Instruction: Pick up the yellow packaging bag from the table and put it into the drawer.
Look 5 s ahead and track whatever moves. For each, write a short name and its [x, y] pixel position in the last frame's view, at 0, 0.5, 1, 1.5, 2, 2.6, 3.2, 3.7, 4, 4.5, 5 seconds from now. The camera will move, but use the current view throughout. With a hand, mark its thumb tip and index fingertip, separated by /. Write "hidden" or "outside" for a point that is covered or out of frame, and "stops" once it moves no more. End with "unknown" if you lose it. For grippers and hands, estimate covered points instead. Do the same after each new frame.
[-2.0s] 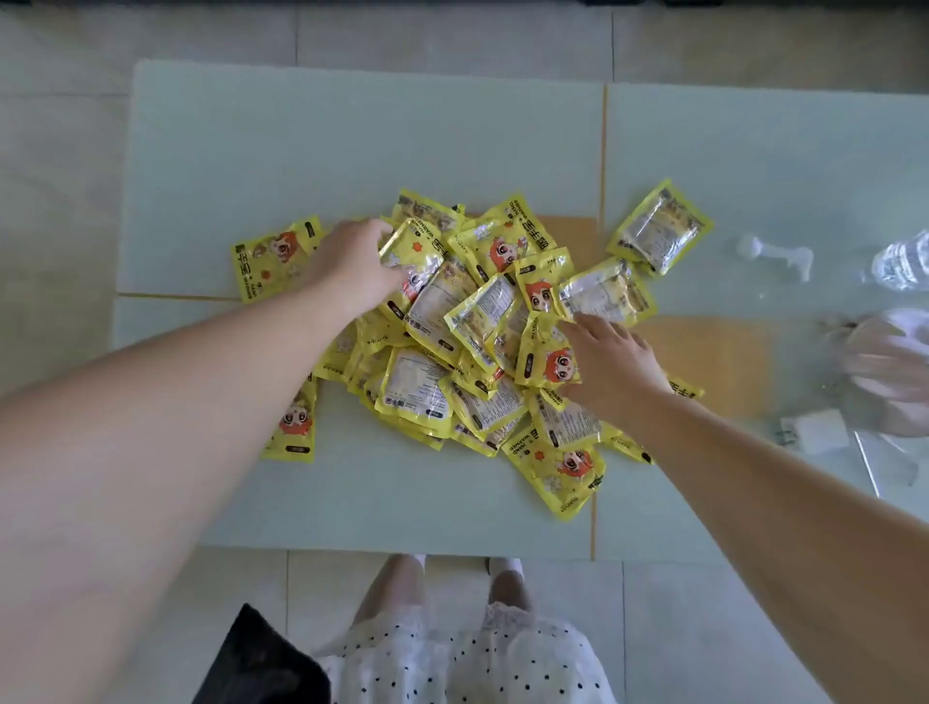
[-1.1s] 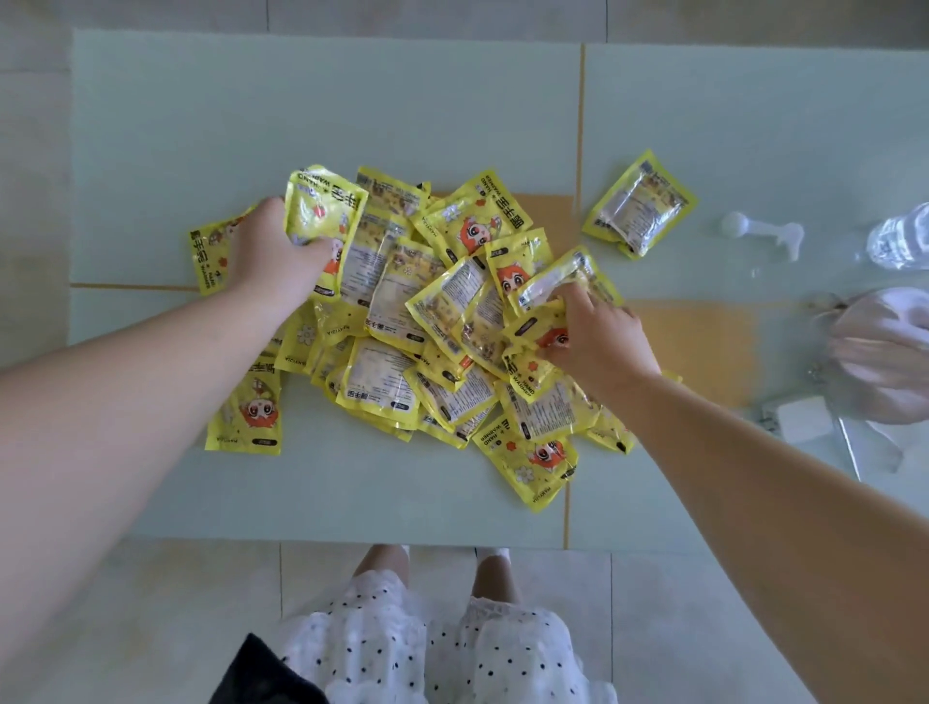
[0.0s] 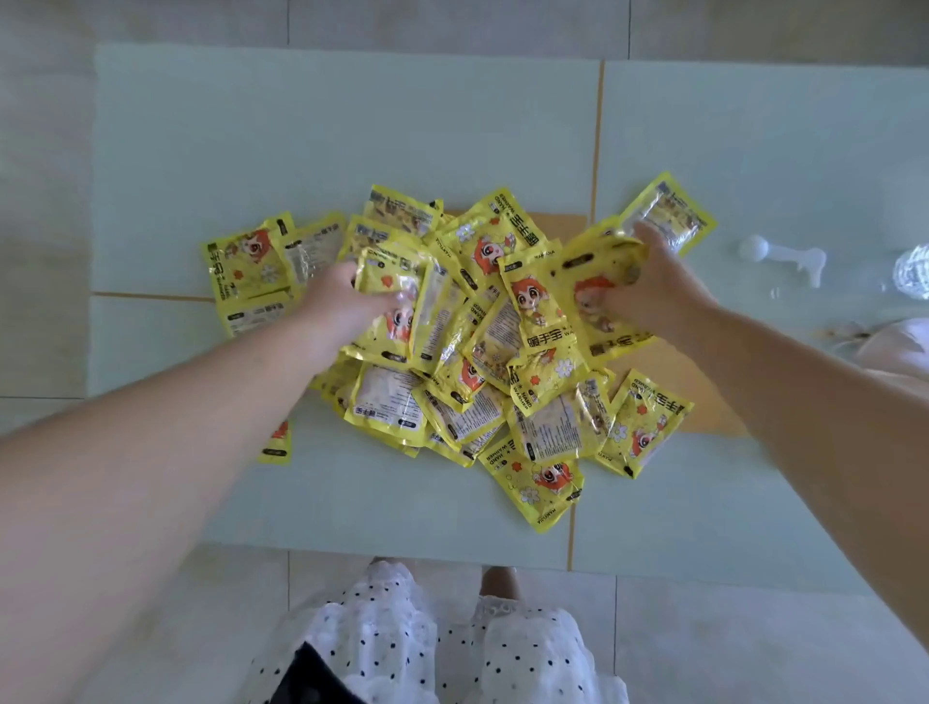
bunch of yellow hand warmer packets: [395, 302] [354, 274] [328, 264] [490, 390] outside outside outside outside outside outside outside
bunch of yellow hand warmer packets: [598, 295] [539, 312] [545, 313] [645, 478] outside outside outside outside outside outside outside
left hand: [414, 288]/[373, 266] [363, 255]/[335, 265] [339, 241]/[312, 253] [508, 374]/[436, 314] outside outside outside outside outside outside outside
right hand: [572, 299]/[615, 233] [514, 303]/[549, 294] [517, 294]/[543, 286] [630, 449]/[652, 436] outside outside outside outside outside outside outside

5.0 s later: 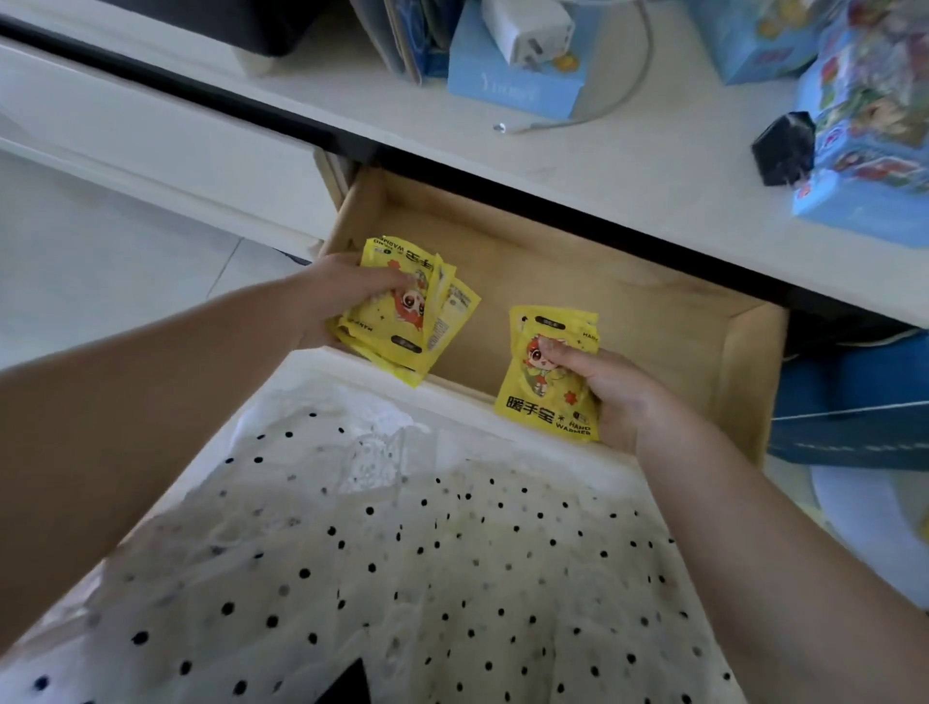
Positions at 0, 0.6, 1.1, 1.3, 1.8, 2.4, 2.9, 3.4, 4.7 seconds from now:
bunch of yellow hand warmer packets: [406, 306] [400, 299] [416, 272] [415, 265] [401, 261] [391, 259] [391, 259] [391, 259] hidden
bunch of yellow hand warmer packets: [550, 370] [518, 331] [487, 304] [489, 300] [515, 303] [514, 305] [512, 305] [431, 201] hidden
wooden drawer with white front: [552, 327] [547, 346] [547, 346] [547, 346] [547, 346] [547, 346] [547, 346] [547, 346] hidden
left hand: [421, 282]/[406, 288] [409, 282]/[402, 283] [433, 268]/[381, 212] [450, 300]/[428, 226] [451, 331]/[473, 280] [478, 338]/[494, 292] [480, 324]/[483, 270] [261, 259]/[226, 210] unknown
right hand: [535, 343]/[530, 352] [500, 308]/[510, 314] [476, 279]/[496, 288] [489, 274]/[503, 286] [519, 281]/[527, 298] [541, 300]/[558, 304] [547, 289]/[580, 272] [371, 229]/[421, 189] unknown

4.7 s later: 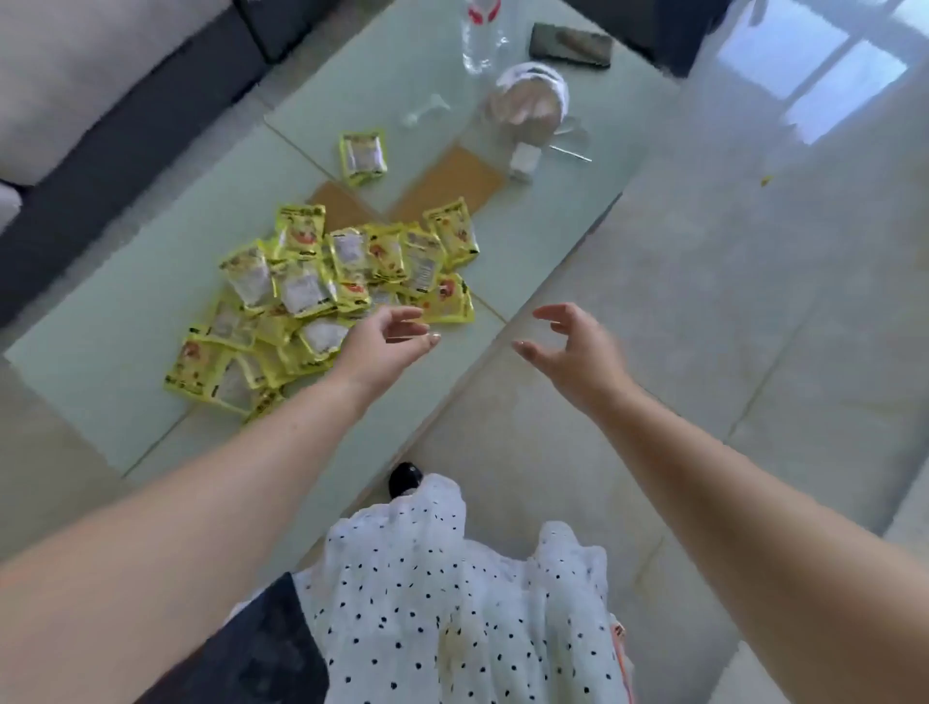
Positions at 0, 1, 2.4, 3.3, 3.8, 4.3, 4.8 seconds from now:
bunch of yellow hand warmer packets: [348, 253] [350, 232] [380, 228] [310, 218] [299, 216] [295, 213] [337, 230]
bunch of yellow hand warmer packets: [420, 264] [416, 253] [438, 219] [415, 217] [403, 236] [399, 222] [436, 210]
left hand: [436, 340]/[424, 318] [358, 246]/[326, 240] [372, 229]/[339, 240] [313, 225]/[295, 229] [294, 211]/[267, 214] [286, 204]/[258, 208] [331, 222]/[289, 234]
right hand: [510, 339]/[532, 310] [420, 255]/[444, 259] [440, 217]/[444, 218] [422, 216]/[419, 216] [408, 235]/[416, 236] [404, 219]/[408, 215] [442, 202]/[449, 200]

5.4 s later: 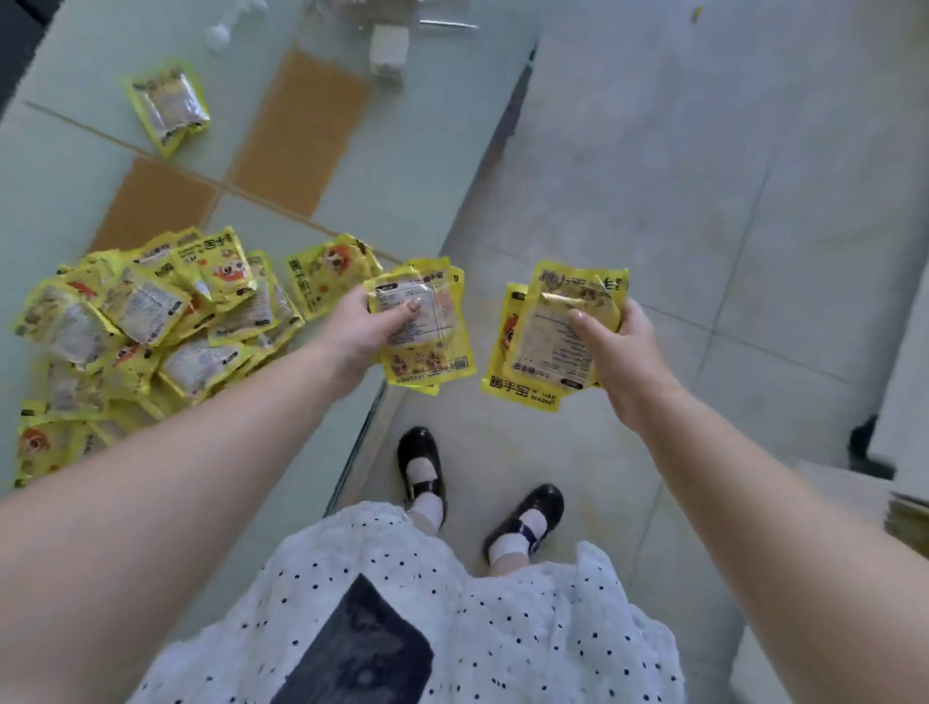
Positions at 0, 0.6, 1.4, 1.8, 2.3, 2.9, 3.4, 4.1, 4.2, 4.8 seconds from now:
bunch of yellow hand warmer packets: [422, 324] [819, 610] outside [905, 638] [869, 621] [873, 644] [875, 657] [868, 650] stops
bunch of yellow hand warmer packets: [559, 334] outside outside outside [876, 691] [864, 697] outside outside stops
left hand: [420, 307]/[412, 296] [859, 617]/[838, 587] outside outside/[912, 621] [898, 641]/[901, 609] [818, 641]/[854, 661] [824, 674]/[861, 701] [833, 645]/[868, 672] [832, 624]/[863, 647] [839, 636]/[879, 656]
right hand: [569, 309]/[578, 297] outside outside outside [870, 684]/[873, 693] outside outside [827, 690]/outside stops

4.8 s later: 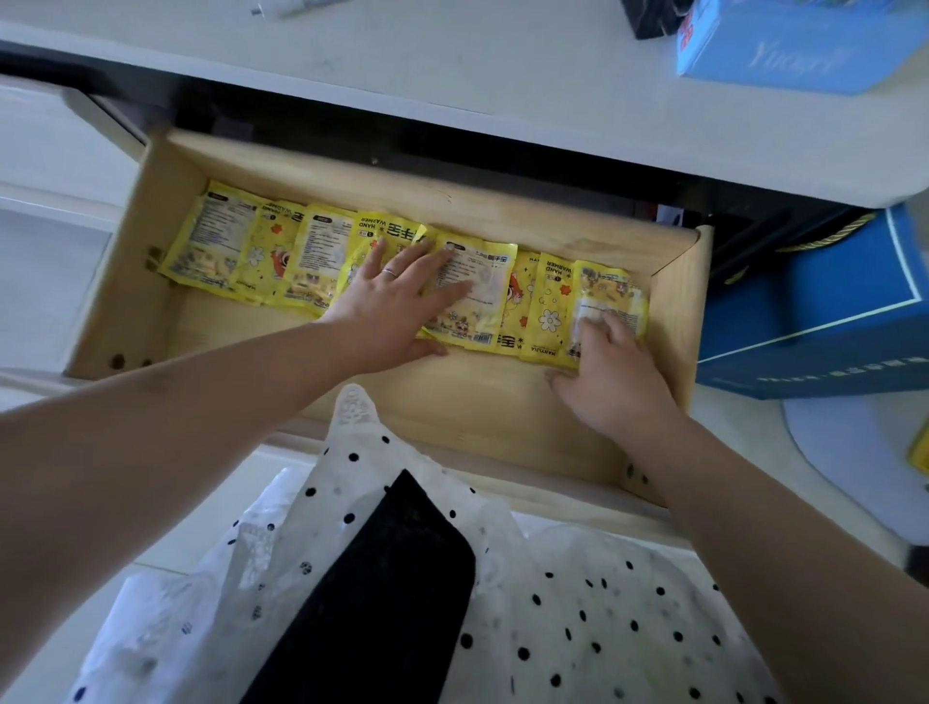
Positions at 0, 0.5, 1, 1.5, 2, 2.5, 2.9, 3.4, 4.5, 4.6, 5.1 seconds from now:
bunch of yellow hand warmer packets: [462, 290] [433, 282] [433, 282] [433, 282] hidden hidden hidden hidden hidden hidden hidden
bunch of yellow hand warmer packets: [584, 311] [648, 247] [648, 247] hidden hidden hidden hidden hidden hidden hidden hidden
left hand: [447, 345]/[468, 273] [368, 310]/[368, 285] unknown
right hand: [547, 367]/[578, 318] [527, 294]/[528, 261] unknown

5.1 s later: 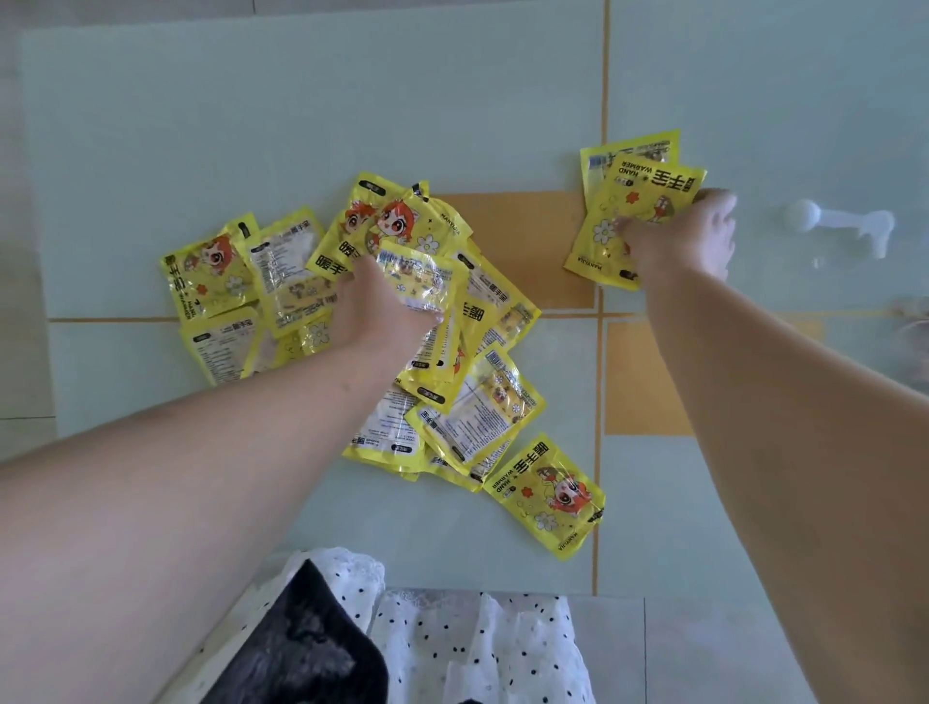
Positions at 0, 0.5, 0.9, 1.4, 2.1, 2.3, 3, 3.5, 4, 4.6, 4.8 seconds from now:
bunch of yellow hand warmer packets: [415, 302] [368, 245] [395, 215] [382, 234] [399, 247] [388, 250] [366, 262] [399, 430] outside outside outside
bunch of yellow hand warmer packets: [634, 215] [552, 284] [454, 340] [463, 341] [490, 341] [503, 342] [506, 377] [551, 619] outside outside outside
left hand: [443, 307]/[375, 267] [390, 246]/[326, 182] [403, 227]/[370, 197] [393, 242]/[356, 213] [413, 243]/[366, 210] [403, 243]/[356, 223] [379, 258]/[332, 218] [413, 453]/[359, 338] outside outside outside
right hand: [622, 210]/[693, 206] [528, 285]/[533, 303] [430, 345]/[443, 355] [447, 350]/[467, 345] [471, 346]/[490, 344] [482, 346]/[505, 348] [486, 372]/[513, 363] [525, 616]/[564, 606] outside outside outside

